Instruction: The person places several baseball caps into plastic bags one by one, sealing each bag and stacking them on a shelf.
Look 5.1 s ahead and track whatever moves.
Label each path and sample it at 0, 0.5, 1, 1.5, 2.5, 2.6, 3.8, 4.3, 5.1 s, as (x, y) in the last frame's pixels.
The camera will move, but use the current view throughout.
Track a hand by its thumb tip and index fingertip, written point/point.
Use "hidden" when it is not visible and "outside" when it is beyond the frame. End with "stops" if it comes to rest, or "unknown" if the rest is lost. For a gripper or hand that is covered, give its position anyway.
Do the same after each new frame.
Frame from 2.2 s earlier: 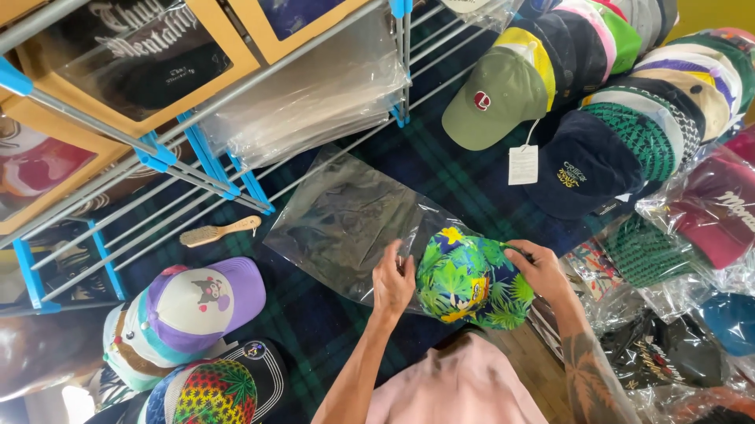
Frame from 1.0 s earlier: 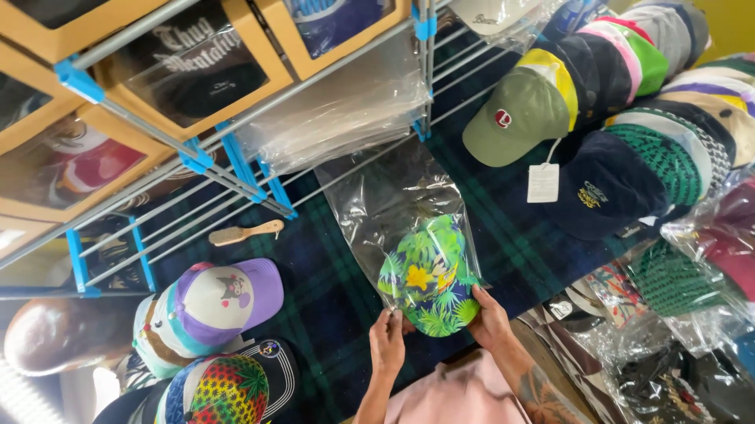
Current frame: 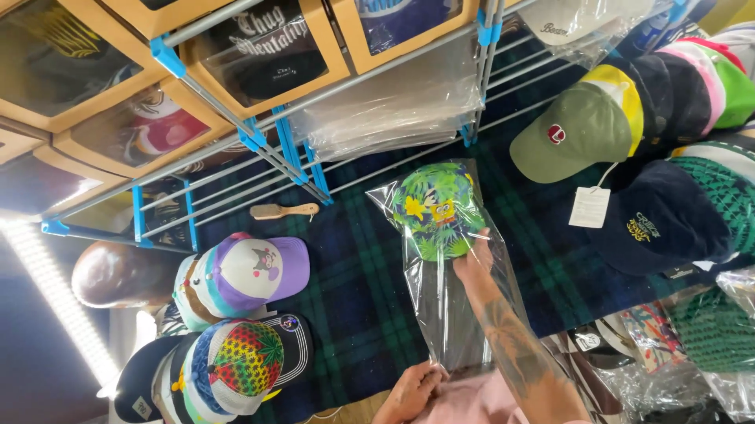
green tropical-print cap: (438, 211) (438, 218) (431, 226) (426, 222) (434, 253) (430, 252) (426, 227) (432, 252) (424, 248)
clear plastic bag: (448, 261) (459, 273) (455, 277) (447, 273) (435, 260) (438, 267) (427, 234) (436, 263) (430, 261)
left hand: (439, 372)/(446, 382) (394, 280)/(398, 285) (393, 270)/(392, 270) (397, 279)/(379, 253) (397, 305)/(376, 285) (379, 283)/(370, 268) (358, 241)/(358, 240) (394, 332)/(394, 321) (422, 280)/(389, 261)
right hand: (465, 226)/(472, 229) (546, 371)/(545, 384) (489, 237)/(489, 238) (491, 242)/(483, 216) (498, 282)/(502, 258) (504, 248)/(502, 234) (486, 187)/(485, 187) (524, 290)/(511, 285) (441, 278)/(454, 242)

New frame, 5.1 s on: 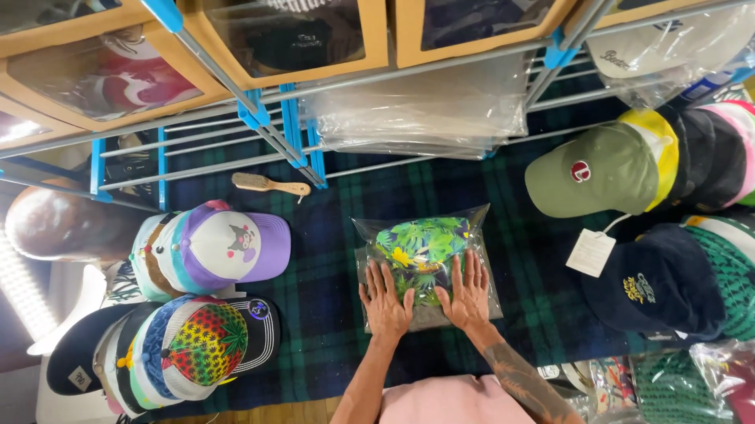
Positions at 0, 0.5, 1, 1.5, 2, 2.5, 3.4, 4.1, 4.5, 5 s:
green tropical-print cap: (422, 254) (419, 256) (419, 252) (420, 251) (429, 254) (428, 283) (435, 281) (430, 281) (428, 286) (517, 247)
clear plastic bag: (426, 270) (424, 270) (423, 265) (421, 262) (430, 263) (428, 289) (435, 284) (431, 288) (430, 293) (513, 254)
left hand: (414, 287)/(383, 262) (413, 286)/(383, 261) (402, 282)/(374, 259) (376, 273)/(364, 265) (379, 281)/(371, 280) (374, 310)/(371, 313) (369, 280)/(367, 278) (378, 290)/(384, 295) (395, 305)/(385, 305) (468, 250)/(465, 239)
right hand: (433, 289)/(454, 255) (431, 288)/(453, 254) (444, 282)/(459, 255) (474, 267)/(481, 263) (481, 273)/(485, 271) (491, 292)/(491, 285) (480, 276)/(477, 270) (481, 298)/(482, 298) (477, 306)/(477, 305) (570, 299)/(565, 294)

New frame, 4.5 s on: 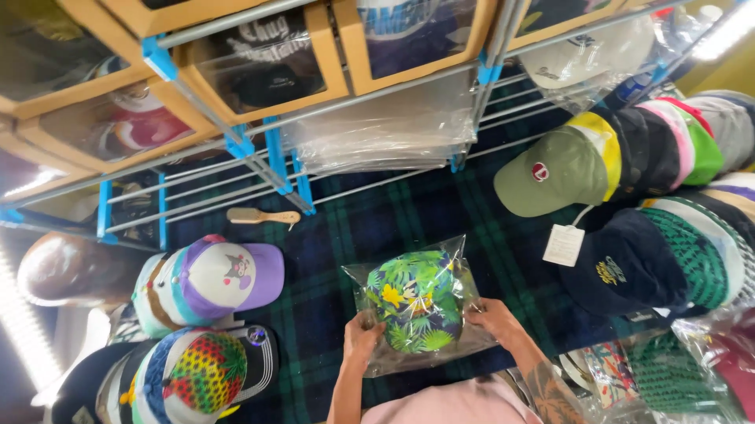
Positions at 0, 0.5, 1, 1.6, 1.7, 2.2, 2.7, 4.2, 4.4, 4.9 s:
green tropical-print cap: (414, 300) (488, 251) (709, 375) outside outside outside outside hidden hidden hidden
clear plastic bag: (416, 306) (485, 257) (700, 377) outside outside outside outside hidden hidden hidden
clear plastic bag: hidden hidden hidden hidden hidden hidden hidden hidden (387, 141) (391, 163)
left hand: (384, 322)/(374, 323) (443, 258)/(440, 248) (653, 332)/(663, 322) outside outside outside (704, 403)/(747, 396) (374, 251)/(371, 236) (380, 175)/(377, 145) (371, 191)/(370, 167)
right hand: (463, 314)/(464, 314) (544, 294)/(539, 290) outside outside outside outside outside (435, 177)/(432, 171) (421, 121)/(426, 102) (443, 205)/(436, 205)

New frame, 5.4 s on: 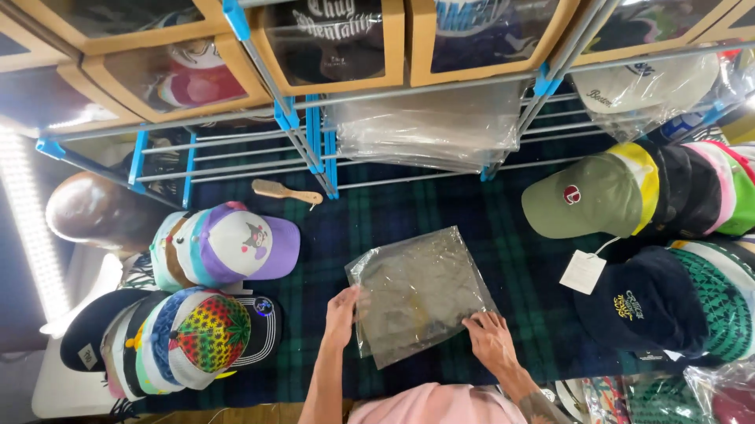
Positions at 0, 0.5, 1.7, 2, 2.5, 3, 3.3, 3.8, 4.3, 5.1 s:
clear plastic bag: (419, 294) (414, 271) (421, 278) (417, 281) (417, 261) (424, 282) (420, 275) stops
rasta-colored leaf cap with black brim: (222, 333) (222, 333) (222, 333) (222, 333) (222, 333) (222, 333) (222, 333) (222, 333) (233, 356) (301, 297)
left hand: (354, 286)/(366, 291) (353, 290)/(361, 299) (359, 306)/(360, 310) (363, 283)/(359, 284) (414, 210)/(417, 201) (436, 290)/(432, 272) (405, 306)/(383, 284) (344, 350)/(337, 337) (266, 376)/(259, 384) (312, 329)/(306, 328)
right hand: (469, 327)/(462, 323) (473, 297)/(470, 297) (411, 260)/(417, 239) (459, 260)/(483, 231) (446, 348)/(443, 353) (468, 316)/(490, 290) (464, 282)/(469, 261) (433, 314)/(433, 299) (288, 328)/(298, 307) (361, 302)/(360, 295)

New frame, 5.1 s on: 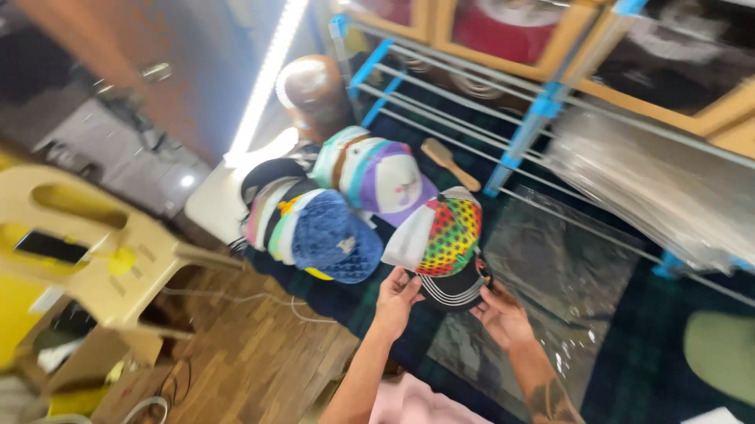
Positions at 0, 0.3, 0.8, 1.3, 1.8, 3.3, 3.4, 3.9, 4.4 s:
clear plastic bag: (543, 294) (543, 294) (529, 285) (534, 289) (544, 286) (571, 261) (571, 264) (565, 258) (558, 260)
rasta-colored leaf cap with black brim: (442, 247) (555, 319) (604, 413) outside outside (577, 376) (568, 371) (591, 363) (581, 370)
left hand: (419, 279)/(415, 275) (504, 326)/(508, 315) (494, 372)/(502, 364) (490, 371)/(508, 360) (510, 348)/(504, 348) (499, 319)/(523, 313) (499, 313)/(524, 305) (512, 322)/(526, 322) (539, 318)/(546, 306)
right hand: (478, 287)/(480, 281) (562, 361)/(563, 352) outside outside outside outside outside (591, 419)/outside (580, 416)/outside

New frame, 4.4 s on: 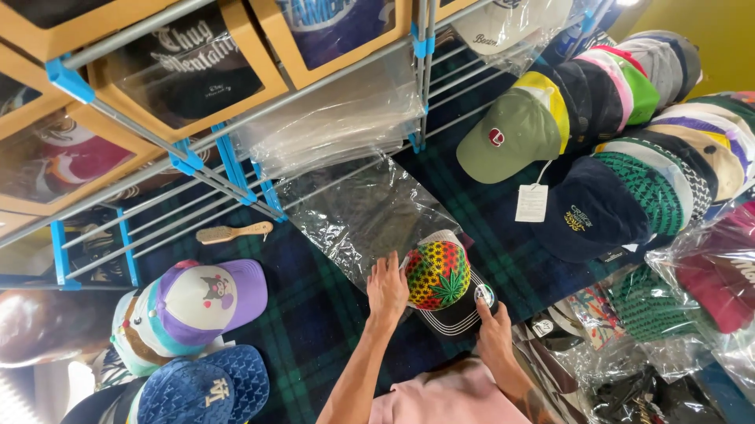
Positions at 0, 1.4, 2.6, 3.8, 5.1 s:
clear plastic bag: (368, 221) (379, 249) (409, 279) (400, 290) (391, 266)
rasta-colored leaf cap with black brim: (444, 279) (386, 256) (371, 245) (374, 242) (393, 265)
left hand: (402, 268)/(396, 257) (444, 316)/(445, 324) (459, 343)/(463, 345) (329, 277)/(328, 286) (374, 331)/(362, 309)
right hand: (482, 296)/(491, 309) (429, 286)/(428, 286) (411, 268)/(408, 274) (431, 256)/(431, 257) (465, 290)/(457, 281)

